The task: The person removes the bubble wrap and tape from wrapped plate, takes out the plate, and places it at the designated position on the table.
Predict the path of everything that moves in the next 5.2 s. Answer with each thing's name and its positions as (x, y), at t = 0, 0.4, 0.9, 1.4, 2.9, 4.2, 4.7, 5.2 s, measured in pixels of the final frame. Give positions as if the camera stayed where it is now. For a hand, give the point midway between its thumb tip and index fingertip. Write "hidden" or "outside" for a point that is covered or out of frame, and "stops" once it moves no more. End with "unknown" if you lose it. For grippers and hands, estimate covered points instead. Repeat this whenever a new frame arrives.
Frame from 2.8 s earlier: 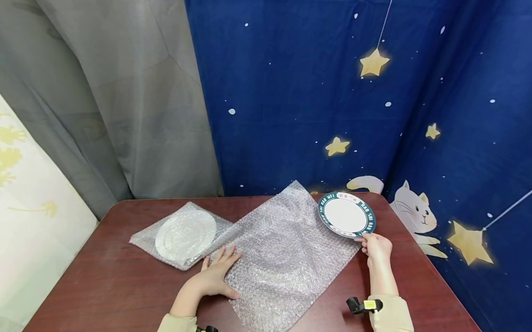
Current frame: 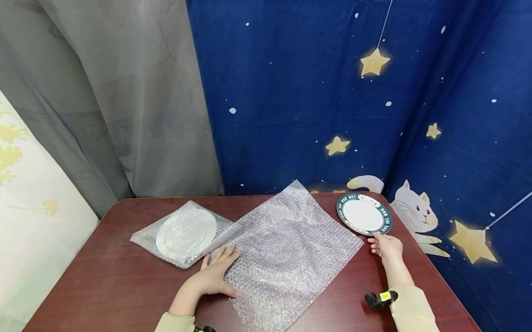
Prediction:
left hand: (236, 274) (237, 268) (231, 261) (225, 257) (191, 243) (158, 239) (142, 238) (129, 240)
right hand: (370, 236) (370, 237) (371, 238) (361, 231) (294, 223) (235, 244) (218, 250) (202, 256)

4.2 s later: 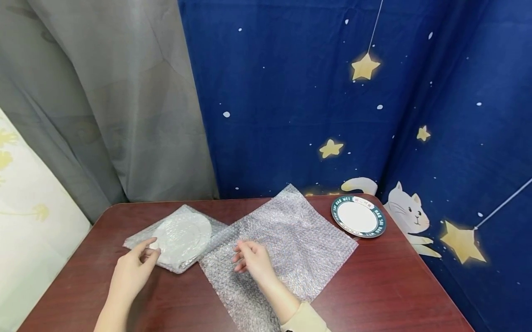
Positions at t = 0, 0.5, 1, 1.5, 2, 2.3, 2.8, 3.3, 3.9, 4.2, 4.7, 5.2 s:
white plate with flower motif: (181, 237) (181, 237) (181, 237) (181, 237) (181, 237) (181, 237) (181, 237) (175, 243) (175, 246) (174, 247) (173, 246) (170, 247)
bubble wrap sheet with tape: (180, 239) (180, 239) (180, 239) (180, 239) (180, 239) (180, 239) (180, 239) (174, 245) (173, 248) (173, 248) (171, 247) (168, 248)
left hand: (151, 244) (135, 244) (121, 246) (121, 251) (126, 252) (129, 252) (131, 255) (134, 260) (133, 267) stops
right hand: (230, 248) (212, 254) (196, 260) (186, 266) (182, 260) (180, 258) (178, 259) (176, 260) (176, 261) stops

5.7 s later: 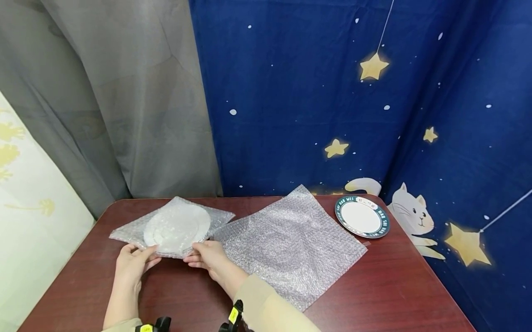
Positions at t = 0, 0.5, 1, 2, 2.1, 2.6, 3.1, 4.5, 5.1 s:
white plate with flower motif: (177, 228) (174, 220) (183, 219) (213, 223) (216, 224) (231, 222) (245, 224) (265, 235) (265, 239)
bubble wrap sheet with tape: (175, 229) (172, 221) (181, 220) (212, 224) (215, 225) (229, 223) (243, 225) (264, 236) (265, 237)
left hand: (145, 247) (141, 242) (149, 238) (183, 241) (186, 242) (200, 242) (215, 243) (236, 252) (237, 255)
right hand: (186, 249) (184, 244) (193, 242) (224, 249) (228, 249) (241, 252) (257, 252) (275, 262) (276, 265)

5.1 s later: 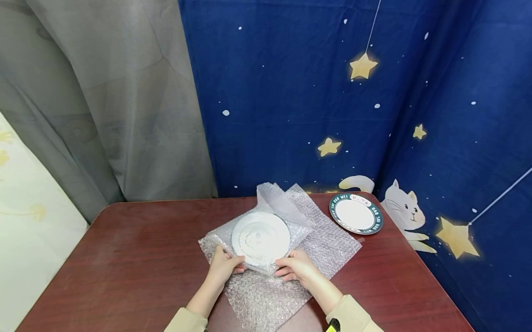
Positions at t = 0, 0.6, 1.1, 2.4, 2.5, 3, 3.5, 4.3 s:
left hand: (233, 255) (233, 256) (234, 257) (231, 259) (231, 259) (223, 251) (218, 245) (214, 235)
right hand: (272, 264) (272, 265) (279, 263) (299, 226) stops

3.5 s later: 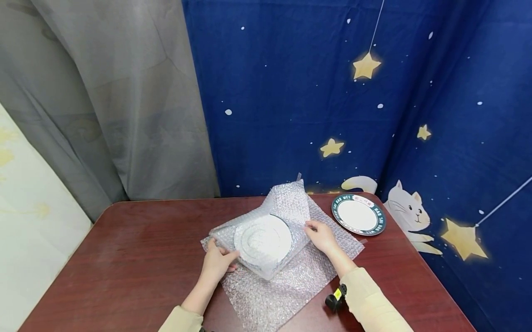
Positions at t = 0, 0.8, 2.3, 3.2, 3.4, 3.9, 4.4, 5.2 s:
left hand: (220, 246) (216, 235) (205, 232) (204, 246) (205, 247) (208, 245) stops
right hand: (301, 226) (300, 227) (301, 237) (304, 244) stops

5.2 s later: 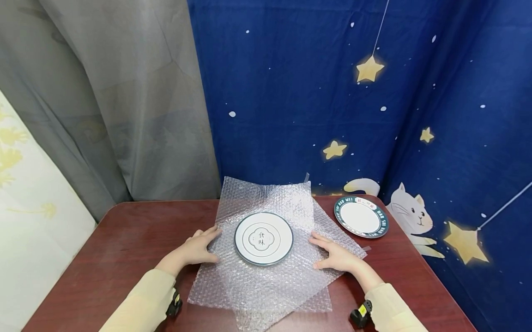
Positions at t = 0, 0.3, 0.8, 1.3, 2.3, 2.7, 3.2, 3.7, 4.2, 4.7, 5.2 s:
white plate with flower motif: (263, 239) (263, 239) (263, 239) (263, 239) (263, 239) (263, 239) (263, 238) (264, 238) (266, 238) (270, 233) (276, 226)

